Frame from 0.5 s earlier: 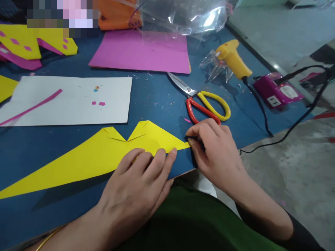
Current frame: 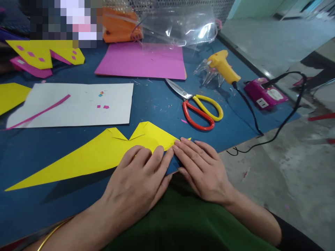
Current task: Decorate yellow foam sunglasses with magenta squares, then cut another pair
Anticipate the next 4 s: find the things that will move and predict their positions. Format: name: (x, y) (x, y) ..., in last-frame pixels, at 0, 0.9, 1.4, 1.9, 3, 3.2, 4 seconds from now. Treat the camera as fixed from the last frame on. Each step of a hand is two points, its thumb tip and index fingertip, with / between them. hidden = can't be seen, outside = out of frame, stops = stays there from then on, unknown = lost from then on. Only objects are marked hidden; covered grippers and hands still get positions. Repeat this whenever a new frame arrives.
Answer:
folded yellow pointed sheet: (115, 148) (111, 151) (107, 144) (111, 147) outside (15, 84) outside
scissors with red and yellow handles: (194, 102) (194, 102) (194, 102) (194, 102) (187, 104) (185, 102) (182, 147)
left hand: (169, 170)/(173, 149) (170, 176)/(171, 152) (159, 164)/(162, 151) (160, 180)/(159, 194) (117, 120)/(118, 119) (116, 123)/(115, 122) (113, 126)/(108, 119)
right hand: (179, 166)/(171, 149) (191, 143)/(187, 132) (188, 152)/(183, 154) (191, 149)/(192, 147) (203, 116)/(194, 104) (199, 114)/(193, 99) (185, 155)/(172, 131)

